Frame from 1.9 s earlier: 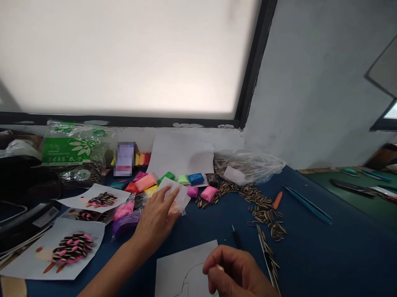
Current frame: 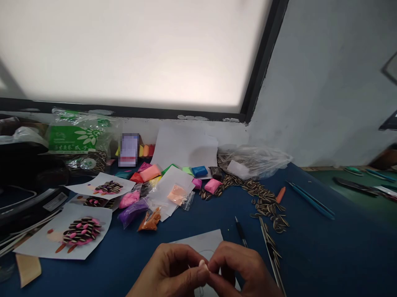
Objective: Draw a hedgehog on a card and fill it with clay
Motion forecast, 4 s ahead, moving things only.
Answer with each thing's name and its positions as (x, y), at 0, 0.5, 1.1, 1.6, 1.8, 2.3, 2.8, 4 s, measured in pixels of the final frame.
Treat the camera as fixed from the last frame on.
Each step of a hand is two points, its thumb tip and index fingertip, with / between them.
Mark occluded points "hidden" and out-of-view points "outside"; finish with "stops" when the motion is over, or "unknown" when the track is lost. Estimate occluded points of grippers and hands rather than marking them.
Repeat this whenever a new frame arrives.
piece of peach clay: (203, 265) (199, 261) (200, 267) (205, 272) (201, 272) (201, 272) (204, 273) (201, 281)
left hand: (211, 265)/(206, 277) (210, 258)/(200, 280) (214, 272)/(203, 280) (217, 280)/(210, 282) (215, 271)/(201, 290) (215, 274)/(203, 292) (217, 274)/(201, 280) (205, 277)/(197, 289)
right hand: (202, 272)/(209, 283) (199, 277)/(202, 265) (201, 265)/(197, 265) (205, 272)/(208, 284) (205, 268)/(201, 275) (210, 262)/(202, 267) (207, 268)/(207, 280) (205, 272)/(200, 282)

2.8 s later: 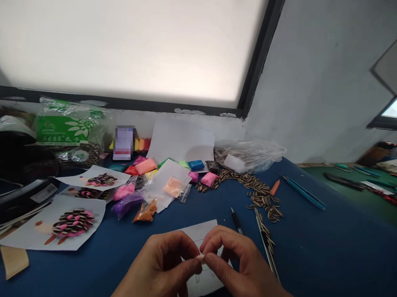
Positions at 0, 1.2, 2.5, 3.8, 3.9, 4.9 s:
piece of peach clay: (200, 258) (198, 267) (184, 269) (178, 267) (178, 268) (174, 266)
left hand: (214, 258)/(198, 265) (202, 262)/(194, 275) (188, 263)/(175, 281) (152, 283)/(168, 260) (153, 282)/(168, 260) (158, 263)/(168, 260)
right hand: (204, 253)/(204, 265) (202, 257)/(197, 267) (197, 263)/(191, 266) (188, 266)/(175, 267) (188, 267)/(176, 272) (183, 262)/(176, 272)

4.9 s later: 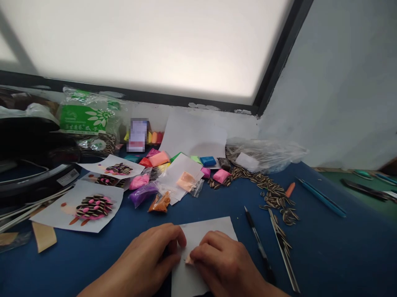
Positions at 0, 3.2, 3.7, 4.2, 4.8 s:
right hand: (198, 256)/(191, 265) (215, 258)/(203, 262) (214, 249)/(204, 258) (214, 254)/(205, 259) (204, 257)/(200, 263)

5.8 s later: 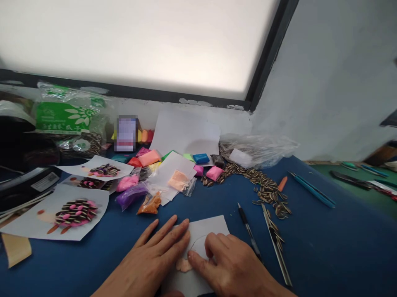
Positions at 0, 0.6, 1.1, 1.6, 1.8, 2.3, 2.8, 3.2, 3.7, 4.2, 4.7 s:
left hand: (179, 292)/(194, 236) outside/(196, 234) (184, 289)/(194, 234) (185, 290)/(197, 234) (184, 289)/(198, 232) (184, 290)/(198, 232) (185, 289)/(197, 233) (184, 292)/(197, 234) (185, 292)/(195, 234) (185, 289)/(195, 232) (184, 292)/(196, 233)
right hand: (201, 254)/(194, 257) (213, 259)/(197, 249) (206, 249)/(194, 256) (211, 253)/(195, 254) (220, 256)/(195, 246) (210, 253)/(199, 258) (209, 254)/(196, 255) (209, 254)/(200, 264) (208, 256)/(200, 266) (214, 263)/(197, 258) (218, 260)/(195, 251)

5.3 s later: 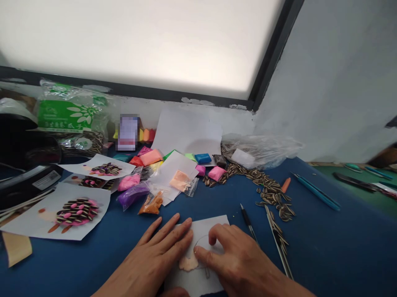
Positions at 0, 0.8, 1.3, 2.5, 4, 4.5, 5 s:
left hand: (186, 292)/(198, 234) (186, 295)/(199, 236) (188, 294)/(201, 234) (187, 293)/(199, 234) (176, 295)/(194, 230) (176, 291)/(194, 230) (178, 296)/(194, 230)
right hand: (215, 259)/(199, 255) (209, 258)/(201, 255) (207, 256)/(199, 257) (209, 255)/(198, 257) (198, 264)/(193, 273) (195, 264)/(186, 271) (198, 259)/(200, 271)

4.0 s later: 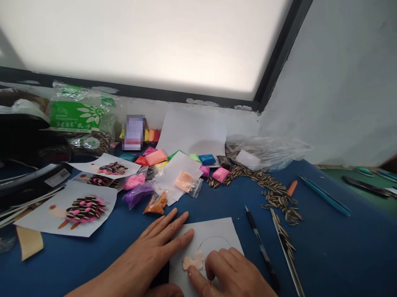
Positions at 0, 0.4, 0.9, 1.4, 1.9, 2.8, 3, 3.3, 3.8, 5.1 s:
left hand: outside/(199, 231) (180, 293)/(199, 232) outside/(199, 232) outside/(197, 232) (177, 296)/(198, 231) (178, 292)/(197, 232) (177, 288)/(197, 231) outside/(198, 231) outside/(197, 231) (172, 282)/(196, 238)
right hand: (203, 266)/(198, 275) (199, 267)/(190, 273) (203, 261)/(205, 274) (201, 262)/(197, 269) (200, 262)/(190, 260) (191, 261)/(183, 260) (203, 257)/(188, 252) (200, 259)/(193, 263) (200, 258)/(188, 265) (199, 261)/(196, 266)

